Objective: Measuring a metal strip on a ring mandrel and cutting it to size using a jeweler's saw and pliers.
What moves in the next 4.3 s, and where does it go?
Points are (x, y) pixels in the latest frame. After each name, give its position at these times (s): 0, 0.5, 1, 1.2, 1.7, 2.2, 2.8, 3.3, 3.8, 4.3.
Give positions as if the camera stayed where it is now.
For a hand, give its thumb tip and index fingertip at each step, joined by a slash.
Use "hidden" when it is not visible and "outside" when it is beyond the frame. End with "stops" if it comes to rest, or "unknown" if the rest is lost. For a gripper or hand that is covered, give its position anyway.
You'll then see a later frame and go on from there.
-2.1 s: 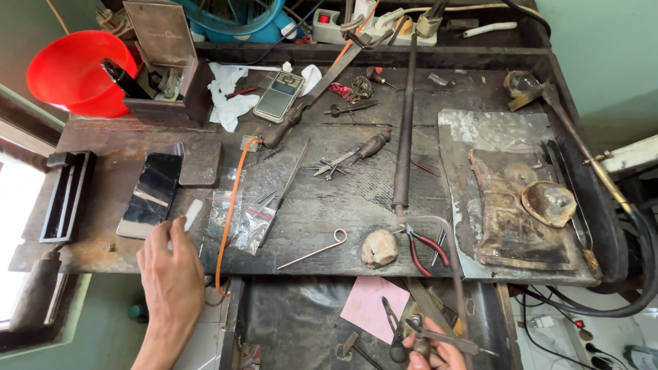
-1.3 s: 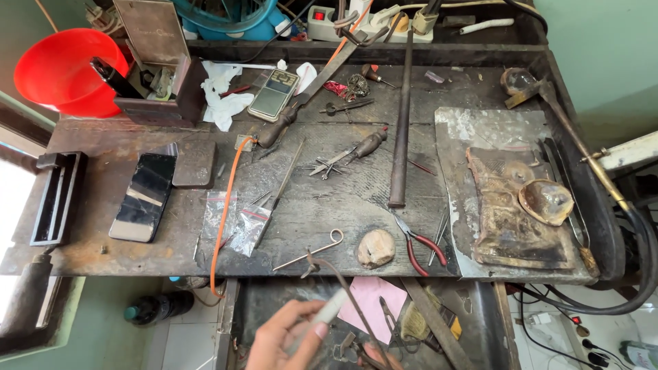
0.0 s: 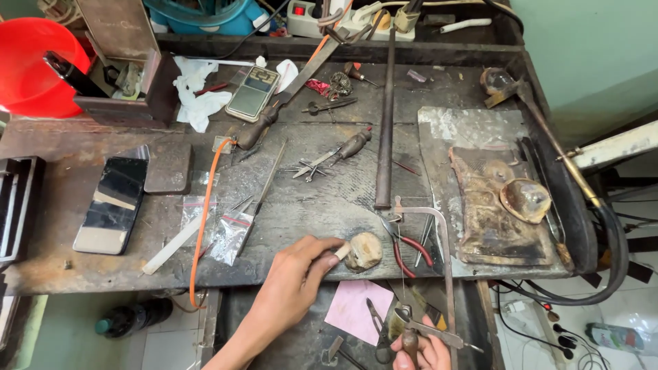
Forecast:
jeweler's saw: (448, 283) (436, 278) (433, 278) (431, 278) (363, 282) (350, 273) (339, 275) (346, 290) (347, 281) (355, 293)
metal strip with curled end: (338, 254) (329, 266) stops
left hand: (333, 257)/(343, 245) (340, 274)/(345, 253) (340, 270)/(346, 255) (341, 272)/(340, 265) (346, 268)/(338, 266) (341, 267)/(335, 265) (337, 266)/(329, 269) (337, 267)/(325, 274) (334, 267)/(329, 269) (336, 268)/(329, 270)
right hand: (402, 347)/(426, 321) (392, 346)/(414, 318) (392, 349)/(413, 319) (390, 349)/(411, 320) (380, 332)/(375, 308) (369, 322)/(364, 305) (370, 321)/(361, 299) (379, 348)/(373, 316) (375, 331)/(364, 303) (377, 360)/(375, 319)

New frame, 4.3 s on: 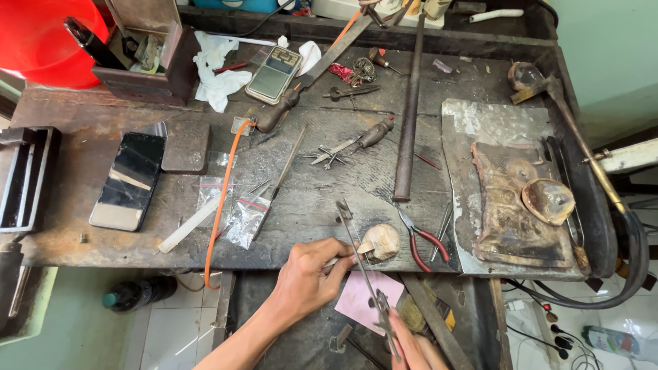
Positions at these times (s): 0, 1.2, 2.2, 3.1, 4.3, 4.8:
jeweler's saw: (368, 284) (373, 287) (365, 274) (407, 268) (370, 264) (371, 264)
right hand: (388, 350)/(388, 310) (389, 350)/(394, 317) (395, 318)/(382, 291) (417, 331)/(416, 302) (386, 312)/(382, 289) (391, 313)/(385, 293)

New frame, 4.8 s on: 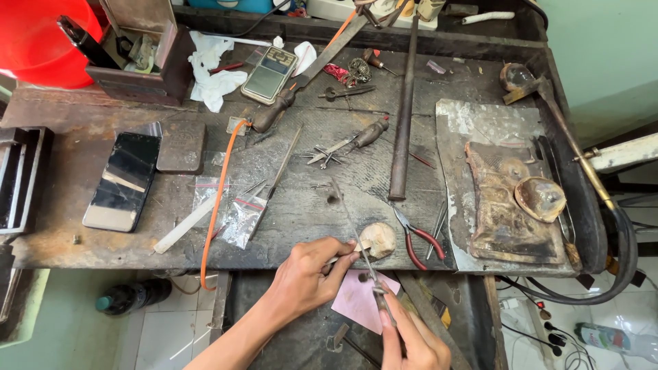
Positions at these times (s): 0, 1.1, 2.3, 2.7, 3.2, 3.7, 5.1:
jeweler's saw: (368, 263) (371, 273) (376, 280) (370, 269) (373, 282) (369, 271) (369, 267)
right hand: (388, 311)/(382, 292) (389, 324)/(382, 295) (393, 332)/(389, 298) (387, 316)/(383, 291) (382, 352)/(383, 305) (391, 325)/(382, 292) (386, 312)/(382, 283)

